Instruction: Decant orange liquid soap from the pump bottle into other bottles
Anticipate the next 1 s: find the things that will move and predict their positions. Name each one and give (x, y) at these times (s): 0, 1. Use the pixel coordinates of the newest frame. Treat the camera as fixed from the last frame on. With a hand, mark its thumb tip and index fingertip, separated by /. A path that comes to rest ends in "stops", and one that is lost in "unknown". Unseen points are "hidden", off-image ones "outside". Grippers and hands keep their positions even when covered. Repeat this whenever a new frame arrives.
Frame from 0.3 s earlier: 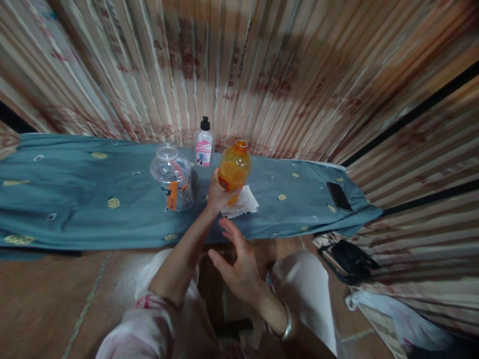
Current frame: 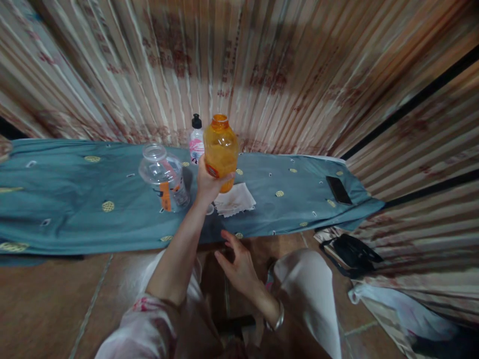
orange soap bottle: (221, 153) (216, 161)
left hand: (235, 174)/(213, 152) (229, 180)/(210, 162)
right hand: (217, 254)/(219, 231) (207, 223)/(201, 213)

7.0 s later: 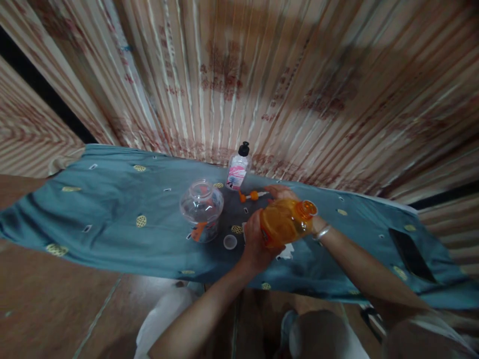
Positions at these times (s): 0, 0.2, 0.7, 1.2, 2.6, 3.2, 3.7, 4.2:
orange soap bottle: (284, 222) (283, 222) (281, 219) hidden (277, 214) (276, 215) stops
orange pump head with tube: (252, 196) (252, 196) (270, 180) hidden (331, 192) (329, 195) (323, 195) (323, 195)
right hand: (262, 199)/(260, 192) (259, 198)/(258, 190) (270, 183)/(270, 176) unknown

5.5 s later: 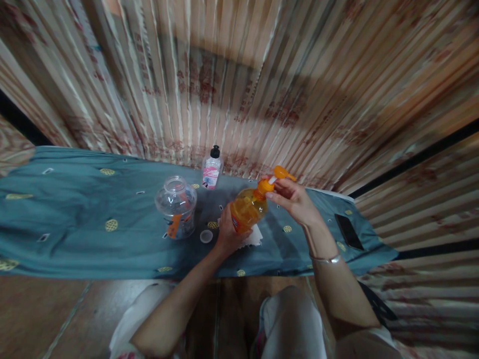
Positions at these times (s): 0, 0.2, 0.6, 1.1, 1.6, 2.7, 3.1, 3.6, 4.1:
left hand: (249, 230)/(236, 204) (250, 230)/(236, 203) (251, 231)/(236, 203) (250, 231)/(235, 203) (251, 231)/(236, 203) (253, 232)/(234, 201) (263, 209)/(251, 184) (263, 200)/(258, 187) (258, 200)/(254, 187)
right hand: (266, 197)/(263, 184) (264, 199)/(259, 188) (264, 200)/(259, 189) (258, 199)/(258, 191) (258, 198)/(259, 191) (260, 198)/(258, 186) (258, 197)/(255, 187) (254, 196)/(255, 189) (248, 195)/(256, 182)

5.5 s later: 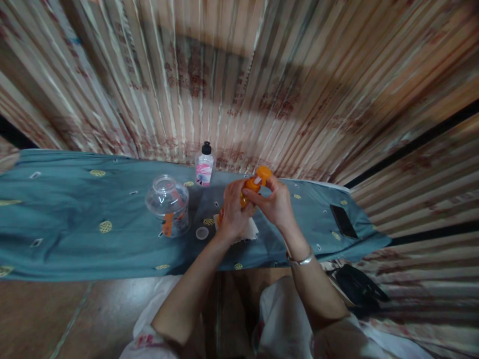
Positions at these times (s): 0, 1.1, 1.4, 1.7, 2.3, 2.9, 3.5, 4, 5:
right hand: (244, 189)/(250, 181) (245, 186)/(251, 179) (251, 192)/(245, 181) (248, 188)/(249, 179) (245, 189)/(252, 180) (251, 198)/(243, 183) (247, 188)/(245, 187) (249, 188)/(245, 185) (246, 192)/(246, 183)

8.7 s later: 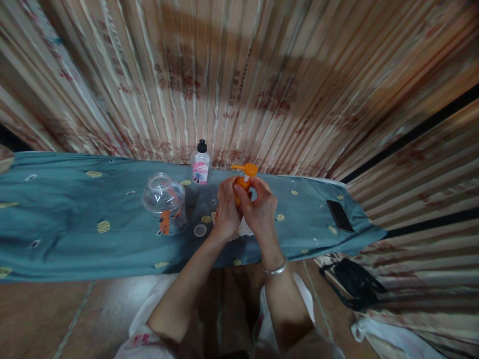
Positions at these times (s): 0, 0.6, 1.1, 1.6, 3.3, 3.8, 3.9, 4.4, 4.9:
orange soap bottle: (237, 200) (237, 202) (232, 202) (230, 204) (250, 215) (219, 197) (219, 196) (223, 196) (227, 196)
orange pump head with tube: (246, 177) (241, 174) (235, 171) (229, 166) (260, 183) (212, 156) (213, 157) (219, 158) (224, 159)
white paper tissue: (242, 228) (242, 228) (237, 223) (261, 197) (246, 185) (273, 218) (289, 211) (247, 224) (246, 226)
left hand: (241, 193)/(240, 178) (254, 207)/(226, 172) (245, 212)/(226, 183) (245, 213)/(223, 183) (261, 229)/(247, 202) (238, 207)/(215, 182) (237, 207)/(213, 182) unknown
right hand: (238, 185)/(242, 180) (254, 190)/(252, 179) (239, 219)/(242, 214) (267, 190)/(260, 190) (251, 174)/(246, 181) (286, 209)/(275, 208) (288, 209)/(278, 205) (222, 251)/(223, 232) (247, 244)/(244, 230)

